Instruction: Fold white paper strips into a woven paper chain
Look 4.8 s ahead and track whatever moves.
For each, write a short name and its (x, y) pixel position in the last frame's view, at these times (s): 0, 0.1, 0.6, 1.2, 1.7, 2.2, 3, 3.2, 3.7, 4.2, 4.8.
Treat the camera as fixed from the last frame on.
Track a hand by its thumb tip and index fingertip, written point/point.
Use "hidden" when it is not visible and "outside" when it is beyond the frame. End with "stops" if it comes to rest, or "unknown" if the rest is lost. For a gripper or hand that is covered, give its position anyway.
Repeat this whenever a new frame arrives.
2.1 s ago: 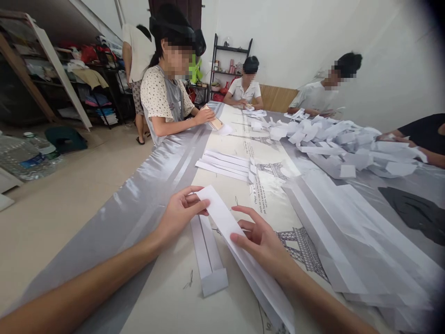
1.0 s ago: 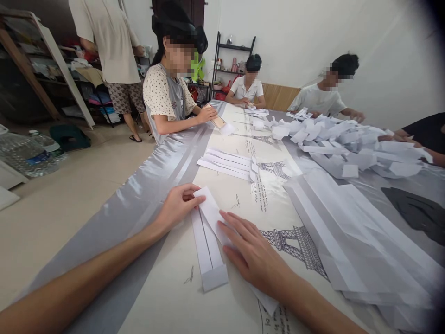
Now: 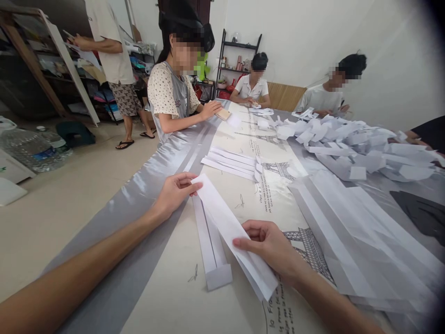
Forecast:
left hand: (205, 184)/(199, 181) (206, 185)/(199, 182) (200, 189)/(197, 187) (198, 192)/(202, 191) (218, 218)/(205, 202) (222, 224)/(206, 197) (221, 222)/(210, 195) stops
right hand: (232, 241)/(234, 240) (233, 241)/(232, 235) (236, 240)/(225, 224) (235, 238)/(229, 223) (235, 238)/(229, 225) (238, 245)/(232, 226) (237, 249)/(227, 232) (236, 250)/(228, 231) (236, 249)/(227, 231) (236, 247)/(226, 236) (228, 215)/(219, 220)

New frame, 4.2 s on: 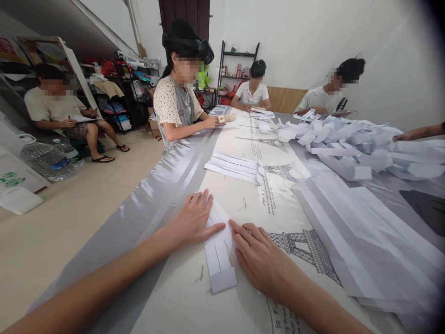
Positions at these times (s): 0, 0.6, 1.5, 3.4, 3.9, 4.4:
right hand: (241, 249)/(231, 238) (232, 218)/(224, 223) (279, 297)/(258, 275) (231, 200)/(223, 195) unknown

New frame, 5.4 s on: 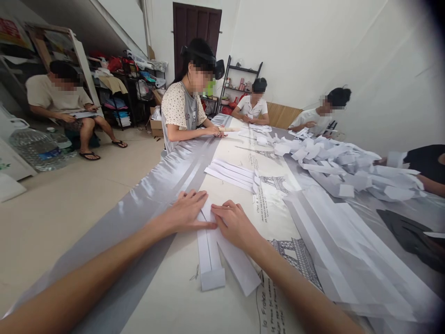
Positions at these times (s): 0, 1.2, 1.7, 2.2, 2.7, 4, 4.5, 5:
white paper strip: (229, 245) (232, 223) (250, 225) (263, 239) (264, 241) (234, 240) (239, 248) (242, 249)
white paper strip with end tab: (207, 241) (213, 248) (215, 244) (215, 244) (210, 254) (199, 228) stops
left hand: (218, 226)/(211, 200) (213, 210)/(209, 216) (227, 217)/(227, 223) (232, 221)/(235, 224) (219, 232)/(220, 237) (215, 198)/(212, 200) (215, 214)/(221, 212) (218, 220)/(222, 219)
right hand: (219, 215)/(215, 222) (258, 223)/(250, 213) (259, 214)/(256, 204) (250, 225)/(241, 225) (252, 222)/(246, 214) (235, 249)/(233, 221) (235, 252)/(225, 236) (240, 248)/(233, 253)

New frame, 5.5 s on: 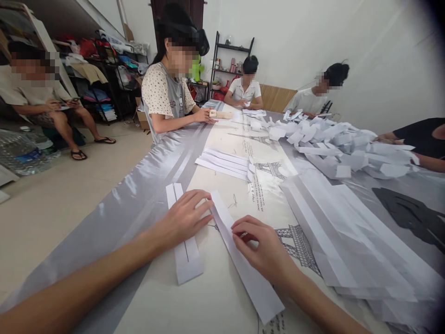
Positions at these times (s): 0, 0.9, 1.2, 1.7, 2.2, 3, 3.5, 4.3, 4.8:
white paper strip: (240, 248) (239, 246) (239, 247) (238, 247) (236, 244) (235, 226) (244, 220) (238, 225) (238, 226)
left hand: (212, 215)/(216, 210) (219, 231)/(226, 222) (217, 230)/(226, 222) (218, 231)/(228, 222) (213, 224)/(217, 218) (206, 217)/(209, 222) (211, 215)/(210, 222) (209, 221)/(206, 225) (207, 219)/(207, 224)
right hand: (236, 235)/(232, 242) (233, 236)/(225, 225) (238, 226)/(227, 218) (235, 230)/(229, 219) (230, 242)/(219, 227) (237, 238)/(229, 229) (250, 223)/(236, 215) (242, 229)/(233, 233) (245, 226)/(234, 224)

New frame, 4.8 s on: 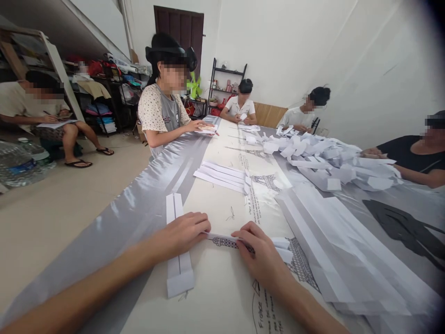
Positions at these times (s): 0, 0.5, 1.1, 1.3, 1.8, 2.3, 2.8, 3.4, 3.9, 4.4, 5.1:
white paper strip: (236, 240) (224, 226) (222, 231) (217, 222) (218, 224) (207, 221) (204, 223) (207, 224) (210, 223) (214, 220) (217, 211)
left hand: (206, 233)/(205, 238) (192, 206)/(186, 215) (194, 202)/(192, 206) (187, 196)/(185, 200) (184, 194)/(183, 198) (180, 201)/(181, 211) (185, 220)/(190, 226) (189, 220)/(187, 229) (191, 220)/(188, 225) (191, 220)/(185, 225) (181, 205)/(178, 213)
right hand: (243, 240)/(232, 237) (248, 230)/(255, 246) (240, 238)/(248, 259) (242, 233)/(248, 251) (245, 231)/(251, 250) (246, 229)/(240, 232) (252, 220)/(243, 219) (253, 217)/(247, 225) (254, 217)/(253, 230) (256, 215)/(253, 218) (268, 209)/(264, 203)

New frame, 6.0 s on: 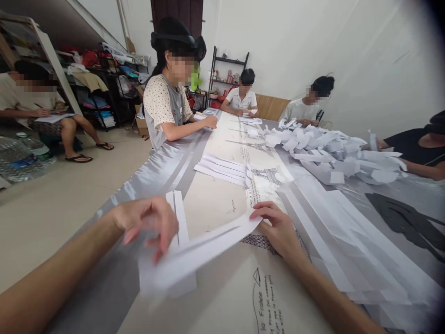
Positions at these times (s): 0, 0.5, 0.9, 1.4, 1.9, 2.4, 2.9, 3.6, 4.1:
white paper strip: (207, 248) (204, 270) (212, 275) (216, 264) (232, 252) (231, 251) (223, 261) stops
white paper strip with end tab: (178, 240) (178, 240) (178, 240) (178, 240) (184, 245) (196, 251) (202, 262) stops
right hand: (255, 219)/(251, 221) (253, 223)/(240, 224) (243, 219)/(239, 209) (250, 217)/(248, 204) (232, 241)/(223, 229) (231, 242)/(223, 219) (219, 260)/(213, 229) (218, 255)/(213, 220) (220, 258)/(212, 227)

